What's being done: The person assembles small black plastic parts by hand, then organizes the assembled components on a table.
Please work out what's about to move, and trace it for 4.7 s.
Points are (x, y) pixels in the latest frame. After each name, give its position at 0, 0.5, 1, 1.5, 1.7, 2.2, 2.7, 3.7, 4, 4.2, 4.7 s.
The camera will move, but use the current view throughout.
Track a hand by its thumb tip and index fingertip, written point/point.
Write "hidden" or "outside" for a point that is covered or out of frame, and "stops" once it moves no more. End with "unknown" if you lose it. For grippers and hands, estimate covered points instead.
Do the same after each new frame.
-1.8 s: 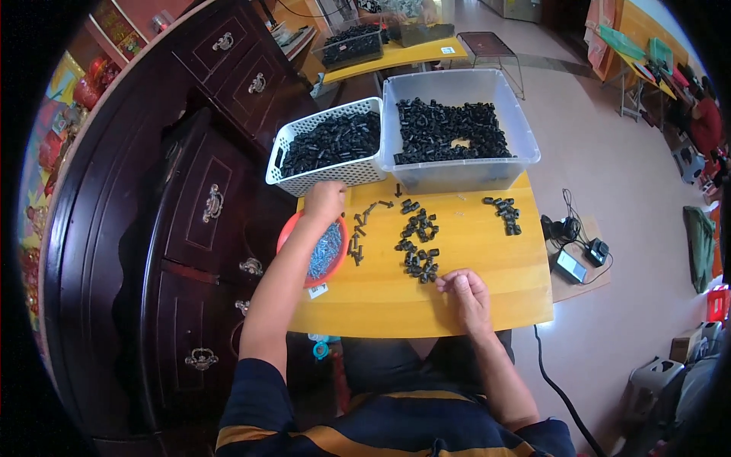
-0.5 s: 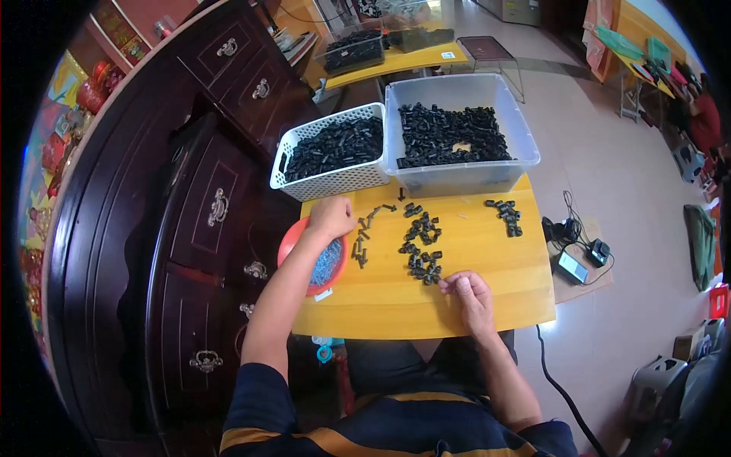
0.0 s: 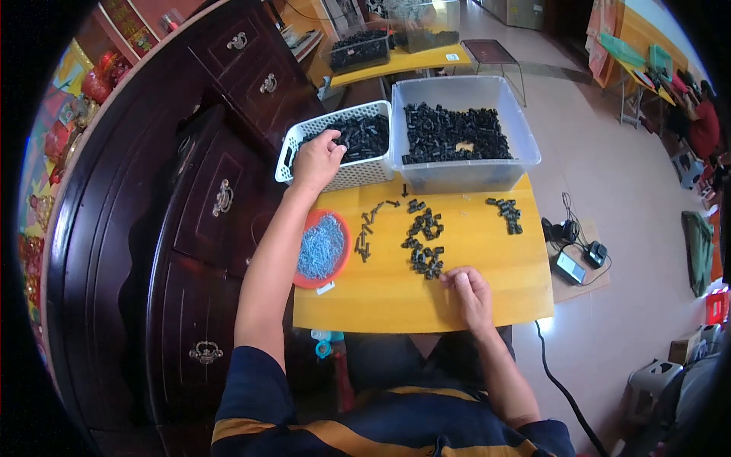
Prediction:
small black plastic cap: (436, 274) (438, 273) hidden hidden hidden (447, 282) (446, 283) (459, 290) (452, 291) (452, 291) (439, 285)
small black plastic insert: hidden hidden hidden hidden hidden hidden hidden hidden hidden (415, 266) (406, 283)
left hand: (342, 148)/(338, 138) (389, 271)/(390, 264) (447, 223)/(450, 213) (461, 212)/(459, 211) (452, 214)/(449, 213) (415, 280)/(415, 276) (434, 287)/(436, 282) (408, 277)/(408, 267) (416, 271)/(415, 264) (413, 270)/(414, 264) (407, 287)/(410, 275)
right hand: (459, 275)/(448, 277) (445, 279)/(443, 269) (443, 285)/(444, 281) (436, 288)/(442, 280) (436, 294)/(445, 287) (450, 283)/(448, 281) (451, 285)/(448, 280) (466, 288)/(458, 285) (462, 289)/(453, 287) (461, 289)/(452, 287) (447, 284)/(440, 281)

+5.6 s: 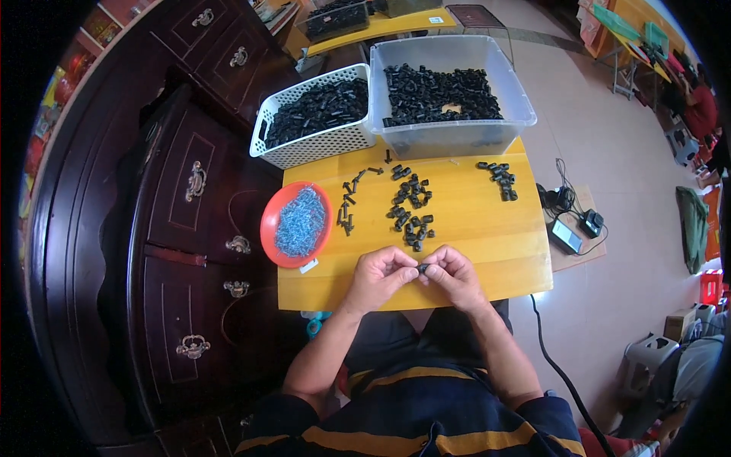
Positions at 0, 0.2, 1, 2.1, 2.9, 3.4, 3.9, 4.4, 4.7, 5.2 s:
small black plastic cap: (424, 268) (421, 271) (419, 253) (309, 126) hidden hidden hidden hidden hidden hidden
small black plastic cap: (417, 246) (417, 246) (417, 246) (417, 246) (417, 246) (417, 246) (416, 247) (426, 251) (431, 253) (427, 264)
left hand: (416, 273)/(416, 266) (412, 273)/(412, 269) (420, 262)/(421, 236) (315, 137)/(310, 120) (452, 172)/(454, 162) (440, 171)/(438, 171) (361, 249)/(361, 250) (375, 261)/(375, 256) (395, 266)/(396, 258) (422, 268)/(423, 265)
right hand: (429, 268)/(426, 264) (424, 273)/(423, 269) (427, 253)/(419, 250) (454, 242)/(441, 244) (446, 247)/(434, 248) (445, 248)/(434, 247) (423, 257)/(423, 245) (425, 251)/(429, 246) (434, 249)/(434, 248) (433, 258)/(424, 256)

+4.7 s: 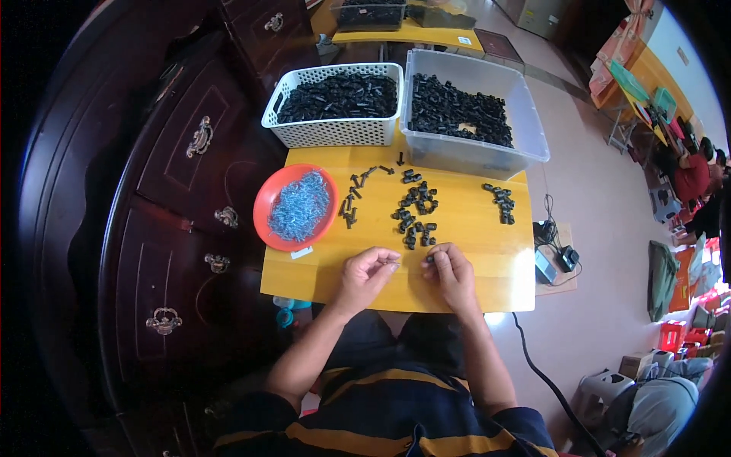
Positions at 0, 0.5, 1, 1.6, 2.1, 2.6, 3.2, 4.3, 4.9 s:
small black plastic cap: (429, 259) (426, 268) (424, 265) (426, 265) (422, 268) (420, 271) (426, 279) (439, 269) (435, 273)
small black plastic insert: hidden hidden hidden hidden hidden hidden hidden (420, 261) (429, 273)
left hand: (393, 266)/(396, 258) (423, 271)/(424, 269) (416, 268)/(416, 268) (402, 262)/(404, 261) (408, 266)/(414, 263) (406, 268)/(410, 265) (415, 279)/(416, 265) (418, 264)/(421, 256) (424, 273)/(427, 266)
right hand: (432, 256)/(431, 255) (433, 264)/(423, 261) (426, 269)/(424, 257) (428, 269)/(424, 263) (427, 271)/(424, 267) (425, 273)/(422, 268) (432, 279)/(428, 275) (445, 270)/(441, 264) (439, 275)/(435, 270)

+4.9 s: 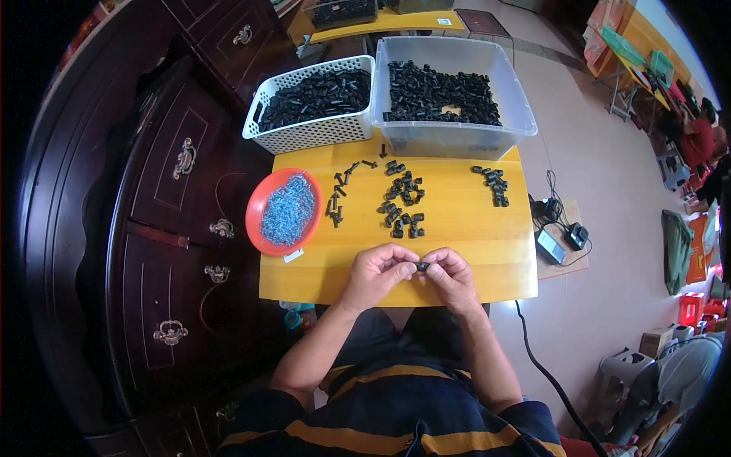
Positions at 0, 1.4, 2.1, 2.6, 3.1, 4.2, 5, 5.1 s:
small black plastic cap: (424, 266) (418, 254) (399, 242) (371, 265) (358, 255) hidden hidden hidden
left hand: (412, 267)/(415, 259) (419, 266)/(421, 237) (406, 252)/(403, 230) (378, 276)/(375, 257) (361, 266)/(360, 246) (278, 218)/(276, 200) (335, 228)/(338, 218) (346, 233)/(351, 224)
right hand: (430, 267)/(426, 262) (425, 256)/(415, 255) (444, 230)/(438, 227) (442, 192)/(464, 168) (436, 211)/(450, 184) (437, 221)/(445, 199) (447, 214)/(452, 196) (450, 212)/(454, 195)

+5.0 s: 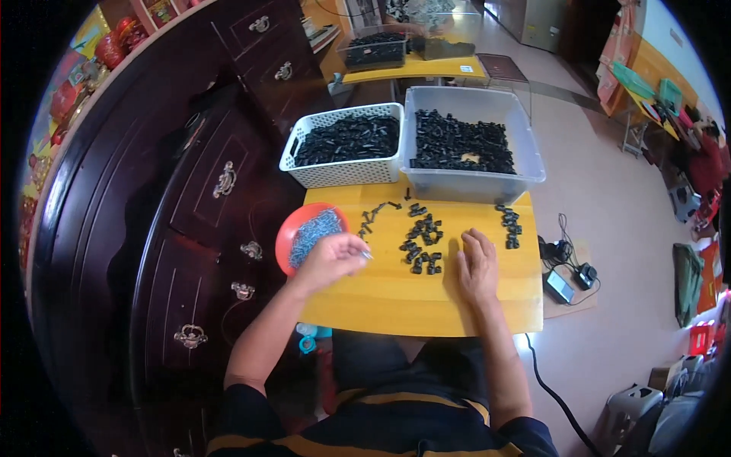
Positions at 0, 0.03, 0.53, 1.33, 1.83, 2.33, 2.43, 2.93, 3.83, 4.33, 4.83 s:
pinch of small blue metal springs: (365, 255) (376, 261) (449, 206) (452, 211) (464, 223) (475, 235) (478, 238) hidden hidden hidden hidden
left hand: (363, 260)/(367, 252) (374, 266)/(378, 258) (434, 225)/(436, 209) (409, 282)/(410, 278) (408, 282)/(410, 278) (453, 293)/(458, 275) (453, 291)/(458, 269) (447, 299)/(449, 291) (374, 283)/(373, 269) (323, 299)/(315, 283) (292, 303)/(304, 291)
right hand: (465, 255)/(470, 238) (468, 253)/(472, 238) (480, 250)/(485, 234) (460, 219)/(456, 207) (460, 215)/(465, 215) (480, 229)/(481, 226) (481, 239)/(482, 234) (473, 305)/(468, 301) (467, 254)/(478, 233) (449, 270)/(461, 242) (450, 265)/(459, 240)

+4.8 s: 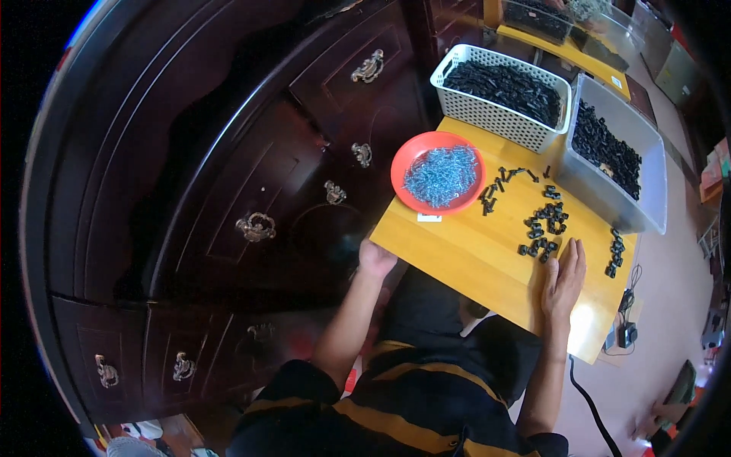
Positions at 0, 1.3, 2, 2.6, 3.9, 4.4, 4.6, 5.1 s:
small black plastic cap: (544, 258) (544, 258) (544, 258) (542, 260) (538, 291) (530, 297) (535, 298) (559, 299)
left hand: (375, 225)/(391, 217) (507, 313)/(534, 300) (503, 302)/(513, 285) (495, 291)/(497, 285) (504, 287)/(507, 285) (526, 295)/(531, 293) (535, 306)/(545, 295) (541, 269)/(552, 255)
right hand: (557, 260)/(574, 241) (506, 305)/(494, 303) (513, 296)/(501, 300) (544, 272)/(551, 259) (543, 298)/(544, 295) (535, 305)/(534, 298) (540, 304)/(539, 296) (566, 304)/(565, 297)

